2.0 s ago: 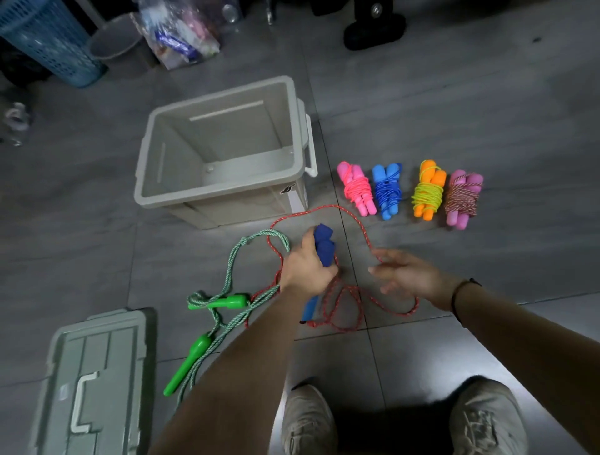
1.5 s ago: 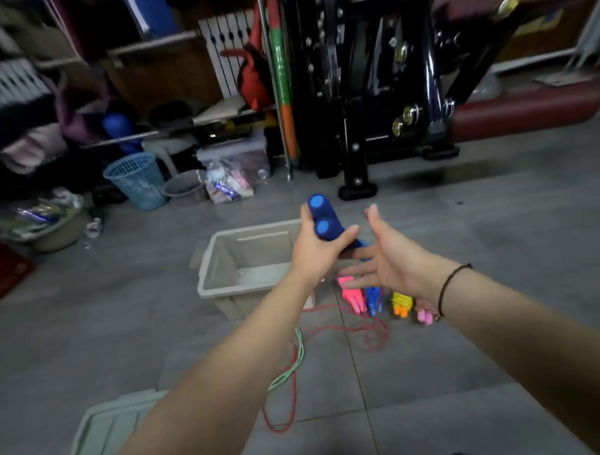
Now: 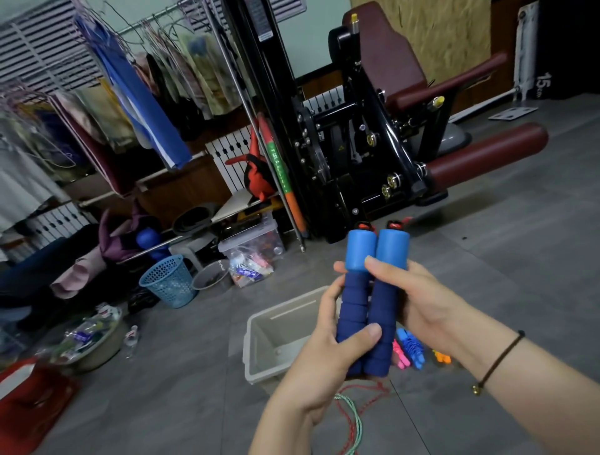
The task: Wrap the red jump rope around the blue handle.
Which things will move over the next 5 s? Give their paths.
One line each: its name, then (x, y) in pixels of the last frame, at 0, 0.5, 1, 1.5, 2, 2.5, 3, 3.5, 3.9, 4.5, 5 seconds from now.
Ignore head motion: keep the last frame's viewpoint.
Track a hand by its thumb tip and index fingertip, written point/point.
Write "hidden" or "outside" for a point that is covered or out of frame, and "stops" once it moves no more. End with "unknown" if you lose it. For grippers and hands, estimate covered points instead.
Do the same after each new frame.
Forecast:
red jump rope with blue handles: (371, 300) (378, 317) (383, 315) (380, 315) (355, 307) (344, 339) (399, 384) (344, 299) (345, 331) (411, 365) (335, 301)
left hand: (384, 328)/(359, 274) (398, 343)/(410, 342) (406, 346)/(413, 332) (403, 346)/(409, 332) (390, 347)/(390, 332) (354, 372)/(338, 369) (383, 420)/(361, 396) (361, 329)/(353, 327) (350, 356)/(329, 361) (393, 368)/(390, 343) (352, 325)/(354, 322)
right hand: (364, 267)/(345, 261) (360, 288)/(344, 278) (363, 283)/(343, 277) (361, 283)/(342, 277) (372, 301)/(349, 281) (357, 339)/(384, 345) (373, 319)/(371, 321) (375, 304)/(379, 322) (360, 323)/(373, 344) (389, 302)/(408, 319) (381, 294)/(391, 325)

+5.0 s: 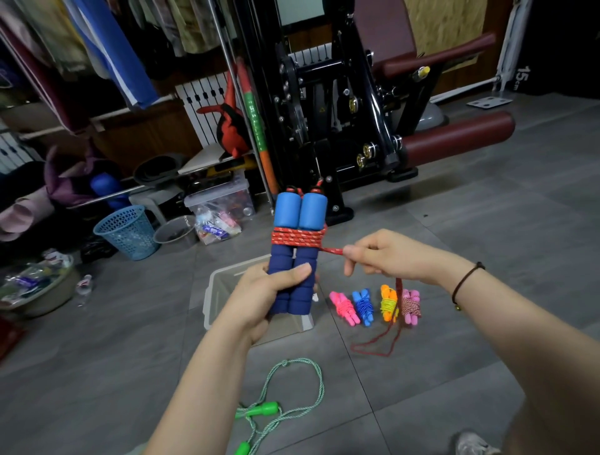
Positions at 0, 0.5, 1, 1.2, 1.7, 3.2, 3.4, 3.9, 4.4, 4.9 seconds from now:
red jump rope with blue handles: (296, 250) (311, 272) (345, 312) (345, 315) (337, 315) (329, 320) (320, 302) (326, 257) (321, 244) (329, 270)
left hand: (309, 272)/(312, 270) (321, 293)/(312, 296) (346, 334)/(322, 325) (346, 337)/(322, 326) (339, 342)/(315, 333) (312, 330)/(312, 308) (303, 310)/(301, 292) (336, 288)/(330, 279) (331, 268)/(327, 270) (325, 291)/(308, 291)
right hand: (341, 246)/(346, 276) (329, 259)/(343, 289) (323, 270)/(343, 294) (324, 282)/(334, 292) (316, 279)/(344, 281) (323, 292)/(343, 305) (330, 280)/(331, 292) (332, 261)/(338, 267) (342, 256)/(349, 281) (347, 262)/(353, 278)

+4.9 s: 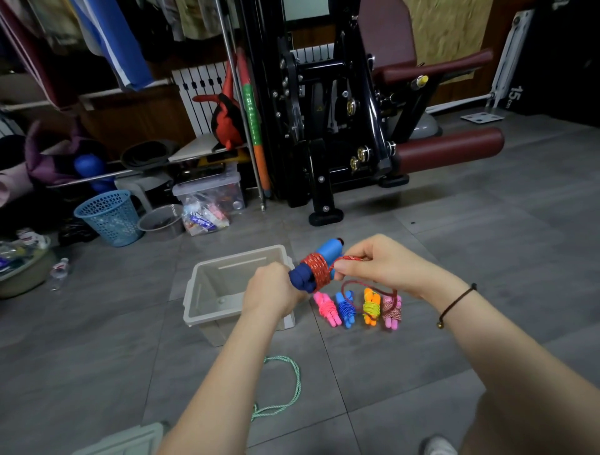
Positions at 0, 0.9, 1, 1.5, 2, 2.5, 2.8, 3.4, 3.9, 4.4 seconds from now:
red jump rope with blue handles: (314, 270) (350, 310) (351, 306) (295, 247) (319, 272) (360, 322) (353, 317) (300, 248) (340, 307) (362, 331)
left hand: (308, 290)/(291, 290) (335, 323)/(328, 303) (339, 327)/(331, 305) (304, 272)/(301, 272) (313, 298)/(298, 297) (336, 327)/(339, 311) (329, 332)/(340, 308) (294, 270)/(289, 266) (325, 320)/(308, 298) (340, 343)/(332, 311)
right hand: (332, 263)/(336, 279) (338, 264)/(349, 276) (338, 263)/(357, 283) (333, 278)/(333, 282) (326, 264)/(347, 285) (333, 274)/(362, 287) (341, 273)/(362, 293) (316, 278)/(328, 295) (323, 280)/(329, 283) (336, 296)/(346, 304)

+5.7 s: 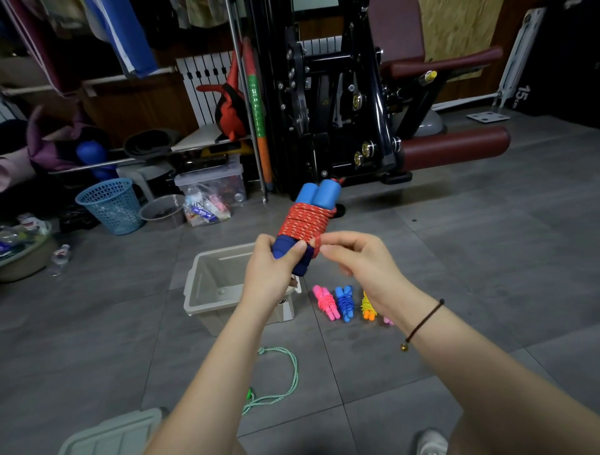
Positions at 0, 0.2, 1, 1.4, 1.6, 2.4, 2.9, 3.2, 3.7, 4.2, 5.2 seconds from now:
red jump rope with blue handles: (304, 227) (321, 232) (332, 262) (327, 290) (325, 297) (332, 282) (326, 278) (337, 284) (345, 289) (338, 285) (338, 285)
left hand: (302, 241)/(286, 249) (313, 254)/(301, 248) (320, 245)/(316, 207) (304, 234)/(311, 226) (301, 231)/(307, 231) (293, 230)/(300, 234) (289, 219)/(284, 214) (301, 230)/(318, 225) (297, 252)/(322, 229) (302, 226)/(323, 226) (313, 243)/(319, 237)
right hand: (323, 249)/(314, 239) (318, 253)/(304, 247) (318, 226)/(331, 207) (314, 231)/(312, 227) (310, 227)/(311, 235) (314, 246)/(309, 219) (313, 236)/(318, 210) (302, 251)/(312, 231) (317, 238)/(316, 241) (315, 237)/(317, 229) (321, 231)/(319, 231)

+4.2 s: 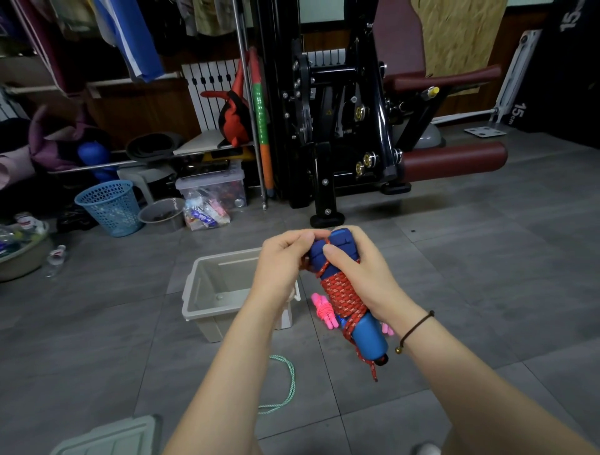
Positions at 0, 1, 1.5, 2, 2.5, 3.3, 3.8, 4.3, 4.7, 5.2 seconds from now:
red jump rope with blue handles: (345, 294) (344, 294) (343, 284) (348, 284) (351, 302) (345, 269) (343, 245) (350, 249) (374, 262) (320, 300)
left hand: (310, 235)/(331, 235) (320, 251)/(326, 245) (335, 231)/(336, 249) (364, 265)/(357, 256) (353, 309)/(352, 286) (301, 236)/(311, 254) (272, 225)/(281, 235) (351, 263)/(346, 259) (366, 276)/(362, 277) (317, 304)/(317, 312)
right hand: (323, 246)/(325, 238) (329, 240)/(327, 240) (338, 217)/(340, 224) (368, 216)/(357, 223) (340, 258)/(346, 262) (379, 233)/(371, 254) (374, 231)/(368, 248) (365, 243)/(362, 239) (382, 240)/(382, 244) (384, 305)/(386, 311)

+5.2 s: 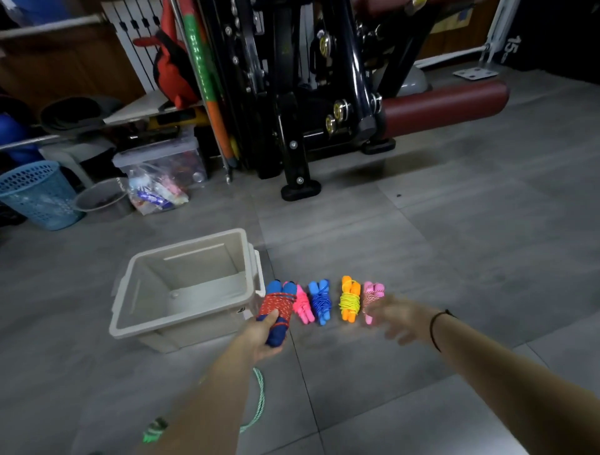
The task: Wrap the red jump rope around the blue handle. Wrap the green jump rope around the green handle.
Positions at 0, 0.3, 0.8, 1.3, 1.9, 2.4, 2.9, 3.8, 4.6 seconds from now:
green jump rope with green handles: (253, 405) (253, 405) (253, 405) (253, 405) (253, 405) (261, 345) (242, 320) outside (184, 395)
bundled striped jump rope with mauve handles: (373, 300) (373, 300) (371, 297) (356, 297) (357, 304) (360, 309) stops
left hand: (278, 310)/(279, 319) (291, 310)/(291, 317) (278, 309)/(269, 320) (278, 310)/(265, 300) (264, 405)/(264, 364) (286, 286)/(284, 281) (227, 291)/(221, 239) (95, 211)/(131, 226) (226, 398)/(250, 335)
right hand: (363, 309)/(366, 314) (359, 313)/(360, 310) (350, 304)/(378, 290) (347, 314)/(352, 304) (320, 332)/(348, 307) (264, 356)/(252, 341) (213, 258)/(206, 280) (244, 284)/(256, 306) (240, 223)/(218, 242)

